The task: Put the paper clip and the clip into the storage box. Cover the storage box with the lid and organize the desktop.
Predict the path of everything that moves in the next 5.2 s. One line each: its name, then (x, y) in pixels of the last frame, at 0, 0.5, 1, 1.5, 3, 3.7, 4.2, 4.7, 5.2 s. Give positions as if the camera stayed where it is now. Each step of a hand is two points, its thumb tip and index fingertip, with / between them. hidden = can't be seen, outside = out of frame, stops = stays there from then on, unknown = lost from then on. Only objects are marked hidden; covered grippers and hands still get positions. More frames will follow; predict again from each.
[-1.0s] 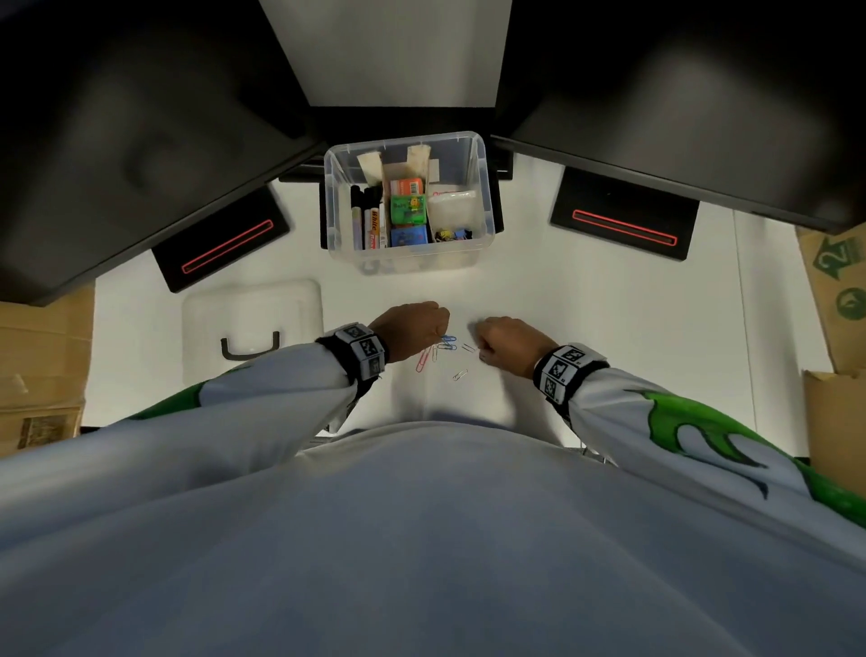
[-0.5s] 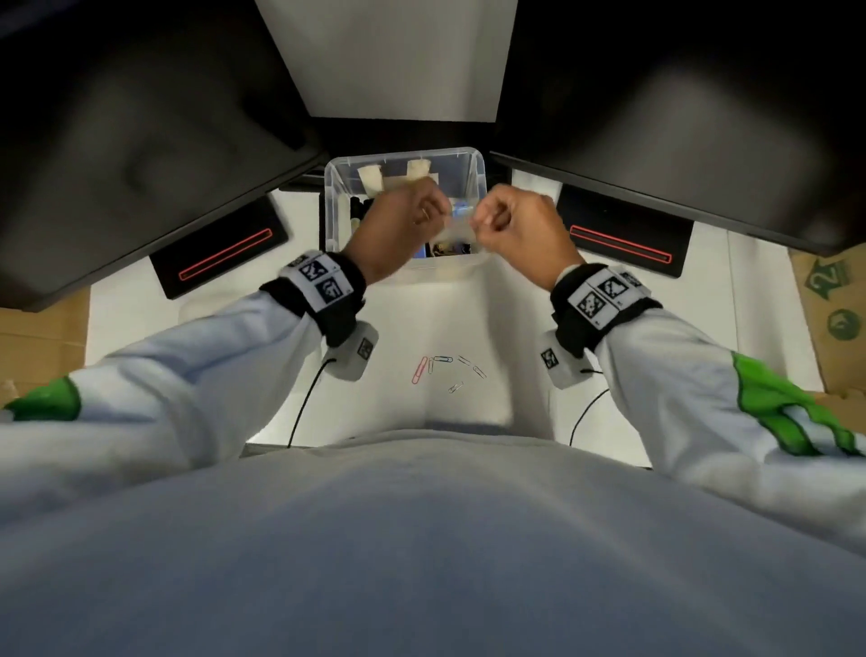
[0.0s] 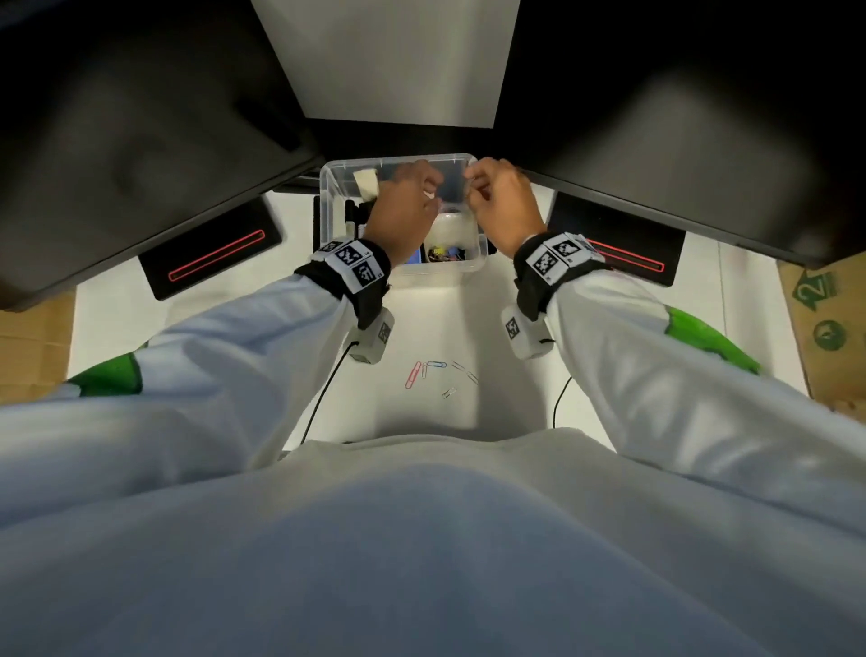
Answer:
clear plastic storage box: (403, 221) (403, 221) (403, 221) (403, 221) (403, 221) (403, 221) (398, 249) (402, 251) (403, 256)
left hand: (433, 200)/(437, 185) (417, 357)/(397, 349) (415, 371)/(405, 365) (432, 378)/(433, 366) (422, 206)/(432, 203) (404, 301)/(407, 285) (401, 302)/(405, 290) (295, 292)/(290, 292) (263, 376)/(249, 355)
right hand: (473, 191)/(466, 179) (474, 385)/(480, 375) (473, 362)/(465, 357) (459, 385)/(458, 383) (475, 204)/(464, 192) (490, 367)/(481, 362) (459, 248)/(452, 254) (452, 254)/(471, 209) (443, 270)/(471, 224)

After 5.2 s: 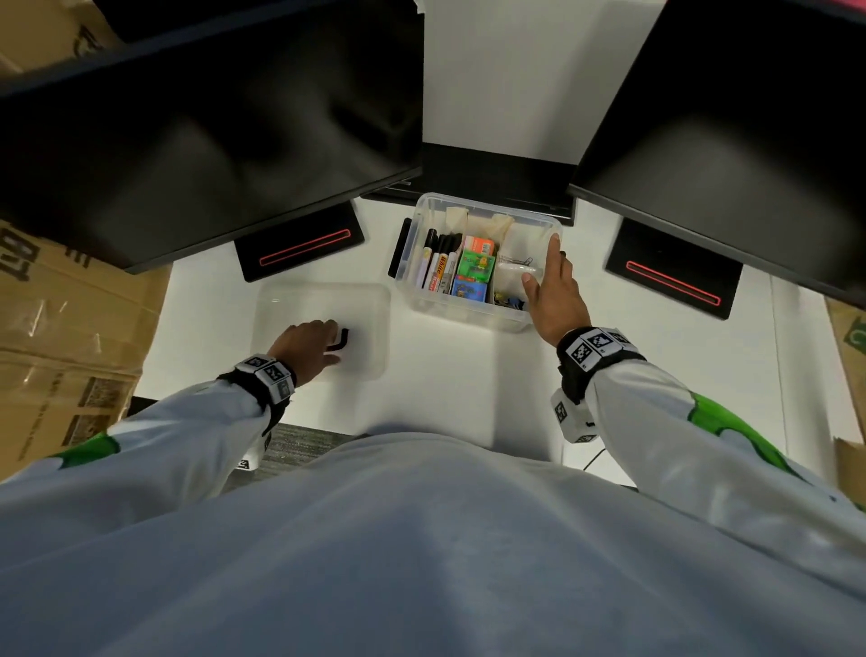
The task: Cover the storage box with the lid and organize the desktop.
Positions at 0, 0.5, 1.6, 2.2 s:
clear lid with black handle: (323, 331) (335, 314) (496, 235) (491, 256)
left hand: (340, 359)/(329, 338) (364, 357)/(348, 319) (482, 230)/(470, 200) (450, 243)/(405, 230)
right hand: (526, 276)/(556, 237) (526, 276)/(556, 239) (554, 253)/(565, 245) (555, 261)/(584, 245)

